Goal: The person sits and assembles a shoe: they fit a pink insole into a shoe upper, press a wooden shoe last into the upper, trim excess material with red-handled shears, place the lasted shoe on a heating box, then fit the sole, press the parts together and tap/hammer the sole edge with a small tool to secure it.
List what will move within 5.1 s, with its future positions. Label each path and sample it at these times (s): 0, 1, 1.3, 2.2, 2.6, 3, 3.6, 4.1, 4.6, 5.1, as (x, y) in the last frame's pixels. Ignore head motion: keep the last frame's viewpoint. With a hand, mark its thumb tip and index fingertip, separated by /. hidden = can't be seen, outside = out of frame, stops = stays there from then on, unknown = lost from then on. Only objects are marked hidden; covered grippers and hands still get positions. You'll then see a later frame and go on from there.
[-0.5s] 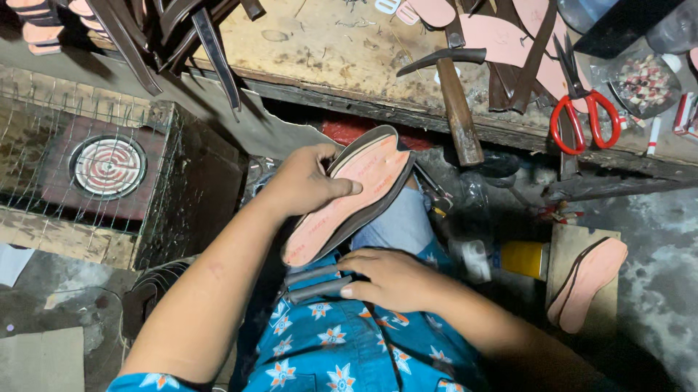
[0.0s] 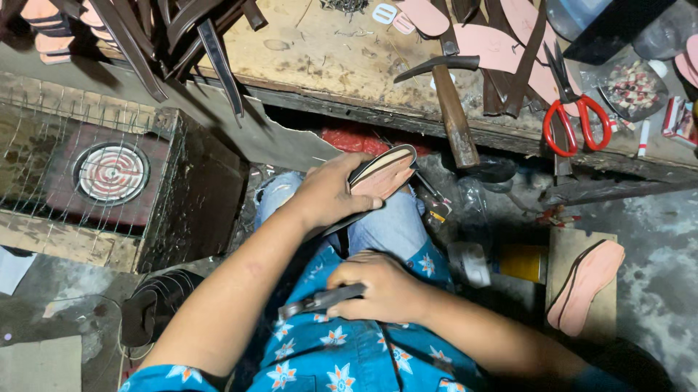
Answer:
black shoe upper on wooden last with pink insole: (369, 185) (335, 237) (308, 223) (322, 225) (325, 230) (344, 237) (368, 187) (322, 211) (335, 225) (364, 196)
metal lasting pincers: (322, 301) hidden hidden hidden hidden hidden (408, 277) (422, 224) (418, 239) (395, 199)
left hand: (375, 203)/(371, 158) (302, 201)/(323, 190) (295, 211)/(303, 187) (279, 213)/(290, 210) (283, 207)/(295, 207) (302, 207)/(373, 209) (379, 210)/(362, 147) (378, 221)/(373, 194) (387, 246)/(390, 221) (377, 202)/(366, 186)
right hand: (338, 313)/(337, 291) (351, 276)/(351, 258) (341, 270)/(345, 260) (366, 195)/(365, 194) (360, 195)/(352, 195) (369, 200)/(360, 205) (409, 304)/(421, 260) (420, 248)/(422, 234) (422, 263)/(430, 233) (392, 216)/(410, 196)

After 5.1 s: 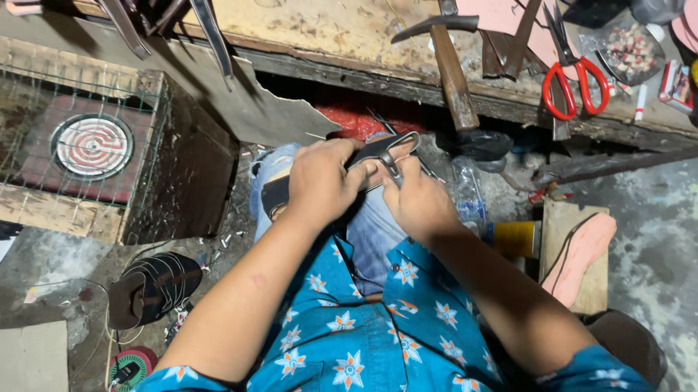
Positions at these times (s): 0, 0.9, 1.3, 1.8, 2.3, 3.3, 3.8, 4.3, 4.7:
black shoe upper on wooden last with pink insole: (360, 161) (361, 160) (372, 158) (380, 151) (319, 168) (352, 164) (370, 173) (363, 168) (311, 160)
metal lasting pincers: (390, 169) (382, 175) (389, 188) (432, 198) (385, 155) (384, 216) (387, 225) (373, 211) (309, 190)
left hand: (374, 167)/(362, 151) (368, 164)/(370, 143) (373, 169)/(361, 159) (385, 165)/(370, 136) (303, 168)/(294, 139) (324, 206)/(327, 175) (337, 226)/(351, 202) (332, 218)/(331, 191) (278, 196)/(268, 179)
right hand: (388, 186)/(406, 166) (386, 196)/(395, 181) (393, 207)/(395, 188) (406, 204)/(417, 191) (360, 164)/(369, 145) (377, 236)/(364, 221) (380, 249)/(379, 240) (367, 230)/(379, 205) (306, 201)/(319, 188)

